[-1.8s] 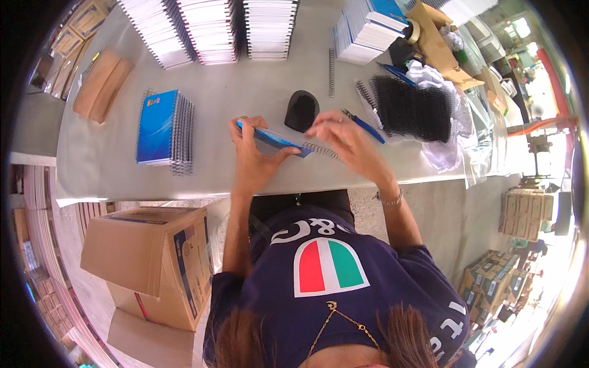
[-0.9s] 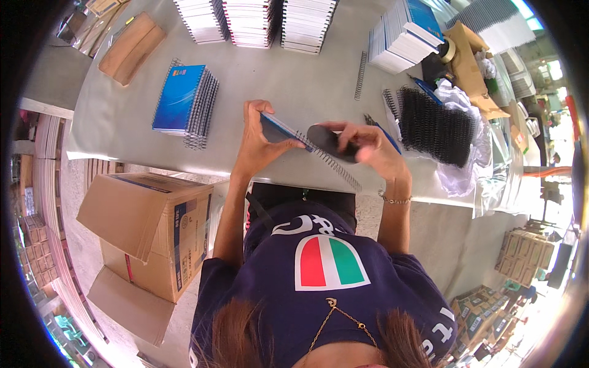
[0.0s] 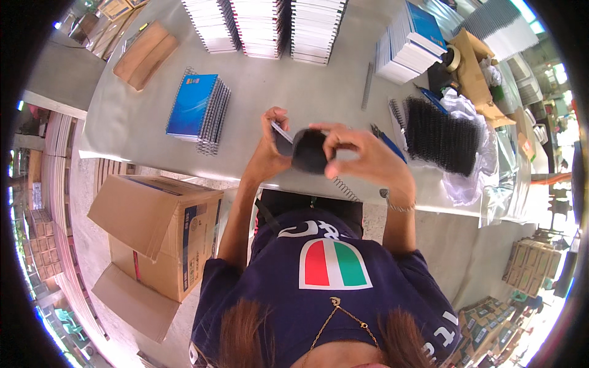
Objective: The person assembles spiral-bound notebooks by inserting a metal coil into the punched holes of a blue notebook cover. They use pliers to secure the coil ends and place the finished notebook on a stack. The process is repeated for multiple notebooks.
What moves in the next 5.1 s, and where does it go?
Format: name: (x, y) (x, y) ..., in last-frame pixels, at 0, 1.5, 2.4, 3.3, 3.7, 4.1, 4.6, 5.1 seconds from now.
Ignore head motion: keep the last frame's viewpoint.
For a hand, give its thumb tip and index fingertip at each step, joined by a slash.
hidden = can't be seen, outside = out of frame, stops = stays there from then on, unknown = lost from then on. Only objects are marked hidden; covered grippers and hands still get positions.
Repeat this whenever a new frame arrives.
blue notebook: (283, 140) (319, 140) (322, 134) (187, 90) (188, 101) stops
black spiral coil: (341, 185) (328, 135) (324, 122) (170, 74) (172, 86) (179, 87) (175, 96) hidden
black rounded pad: (311, 152) (328, 112) stops
blue-handled pliers: (387, 143) (378, 141) (300, 163) (382, 137) (378, 139) (378, 138) (382, 143) (382, 143)
left hand: (309, 163)/(280, 111) (299, 137)/(294, 125) (291, 138)/(292, 128) (167, 103)/(162, 100) (167, 112)/(163, 115) (170, 115)/(171, 115) (166, 122)/(165, 120) (172, 111)/(161, 106)
right hand: (324, 159)/(329, 153) (374, 150)/(387, 135) (300, 170)/(304, 147) (375, 140)/(380, 128) (373, 142)/(377, 130) (375, 142)/(378, 130) (418, 96)/(422, 90) (441, 41)/(439, 45)

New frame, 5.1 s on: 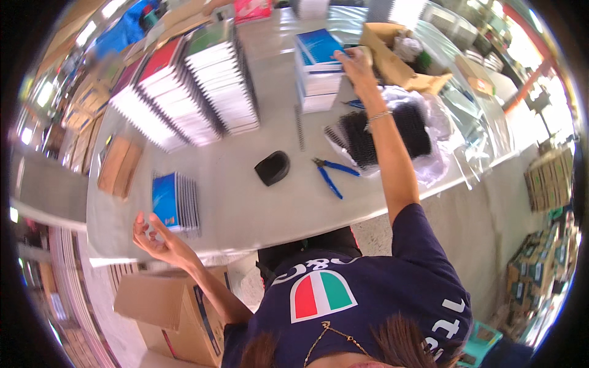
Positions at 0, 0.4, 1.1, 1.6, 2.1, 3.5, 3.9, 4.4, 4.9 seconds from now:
blue notebook: (321, 47) (263, 132) (260, 200) stops
black spiral coil: hidden hidden hidden hidden hidden (382, 145) (325, 186) (319, 185) (311, 186)
left hand: (150, 216)/(142, 214) (233, 176)/(222, 159) (249, 201)/(250, 194) (282, 205)/(263, 195) (281, 198)/(260, 198) (278, 197)/(262, 196) (277, 198)/(265, 192) stops
right hand: (334, 50)/(337, 54) (290, 145)/(293, 138) (382, 138)/(392, 127) (373, 145)/(383, 135) (373, 147)/(383, 136) (381, 132)/(375, 126) (297, 188)/(292, 182) (290, 193)/(286, 191) (288, 194)/(289, 189)

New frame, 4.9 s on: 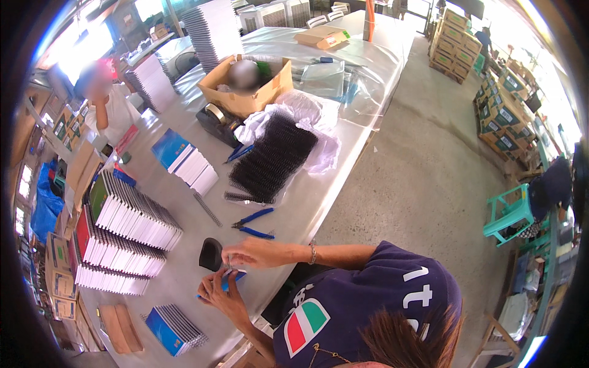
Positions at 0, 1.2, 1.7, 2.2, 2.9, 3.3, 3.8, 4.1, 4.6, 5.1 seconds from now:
black spiral coil: (247, 247) (255, 245) (255, 243) (253, 237) (254, 238) (255, 242) (252, 245) (259, 265) (260, 267) (261, 270)
black rounded pad: (211, 254) (211, 254) (211, 254) (211, 254) (211, 254) (211, 254) (211, 254) (211, 255) (212, 255) (236, 258)
left hand: (233, 273)/(225, 272) (232, 273)/(225, 272) (232, 274)/(225, 273) (233, 276)/(225, 274) (233, 274)/(225, 272) (230, 277)/(223, 272) (220, 285)/(198, 284) (227, 290)/(206, 291) (232, 293)/(204, 291) (240, 280)/(211, 286)
right hand: (235, 265)/(234, 260) (238, 268)/(231, 264) (236, 268)/(234, 266) (239, 270)/(236, 269) (240, 270)/(237, 269) (236, 272)/(232, 265) (231, 281)/(230, 274) (223, 270)/(208, 255) (226, 272)/(219, 257) (251, 268)/(252, 250)

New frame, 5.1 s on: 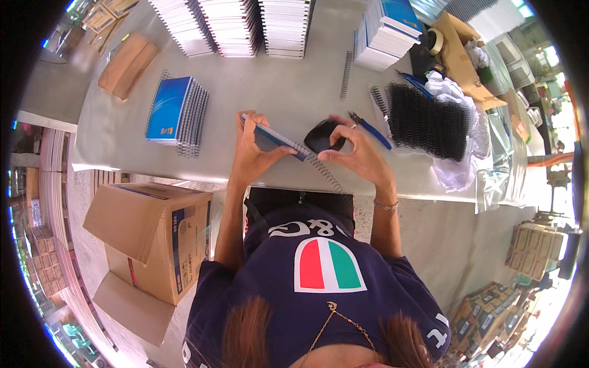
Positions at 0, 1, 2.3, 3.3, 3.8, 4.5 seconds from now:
blue notebook: (273, 138) (266, 139) (260, 137) (293, 135) stops
black spiral coil: (321, 168) (318, 168) (326, 178) (304, 127) (309, 129) (302, 125)
black rounded pad: (324, 137) (315, 149) (287, 157) (299, 114) stops
blue-handled pliers: (368, 130) (368, 130) (368, 130) (362, 127) (366, 139) (281, 167)
left hand: (293, 151)/(266, 124) (289, 154)/(266, 128) (273, 152)/(260, 113) (284, 133)/(270, 114) (281, 133)/(278, 125) (274, 148)/(275, 130)
right hand: (319, 158)/(337, 148) (322, 167)/(328, 154) (302, 186)/(308, 167) (338, 119)/(358, 101) (353, 144)/(367, 126) (279, 177)/(283, 155)

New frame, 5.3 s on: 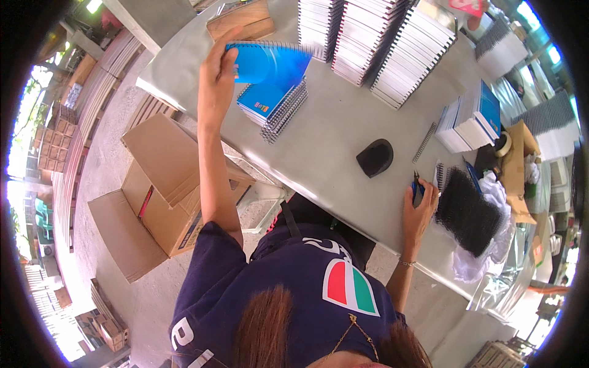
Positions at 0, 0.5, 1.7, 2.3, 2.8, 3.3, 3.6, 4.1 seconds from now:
blue notebook: (267, 64) (279, 87) (279, 89) (291, 90) stops
blue notebook: (491, 109) (491, 109) (491, 109) (491, 109) (491, 109) (476, 95) (501, 101) (371, 160)
black spiral coil: (271, 45) (278, 96) (280, 102) hidden hidden hidden hidden hidden
left hand: (237, 50)/(246, 36) (295, 64)/(307, 72) (301, 75)/(289, 45) (291, 100)/(273, 51) (347, 163)/(358, 124) (374, 153)/(385, 127) (379, 139)/(383, 107) (354, 150)/(356, 140)
right hand: (411, 190)/(422, 181) (411, 190)/(422, 182) (409, 191)/(421, 181) (407, 191)/(418, 181) (484, 148)/(486, 146) (474, 104)/(479, 108) (495, 115)/(506, 118) (425, 182)/(439, 176)

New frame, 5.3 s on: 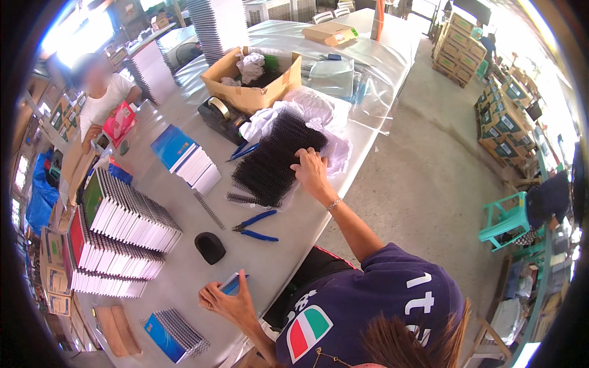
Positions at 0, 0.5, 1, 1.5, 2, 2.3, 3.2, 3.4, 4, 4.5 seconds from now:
black spiral coil: hidden (311, 155) (290, 160) (256, 243) (264, 250) (263, 244) (264, 252) (265, 245) stops
right hand: (294, 166)/(297, 155) (296, 156)/(297, 153) (270, 165)/(270, 146) (244, 254)/(231, 251) (245, 274)/(238, 271) (244, 270)/(237, 270) (241, 281)/(237, 274) (241, 273)/(240, 268) (240, 278)/(240, 270) (236, 282)/(234, 271)

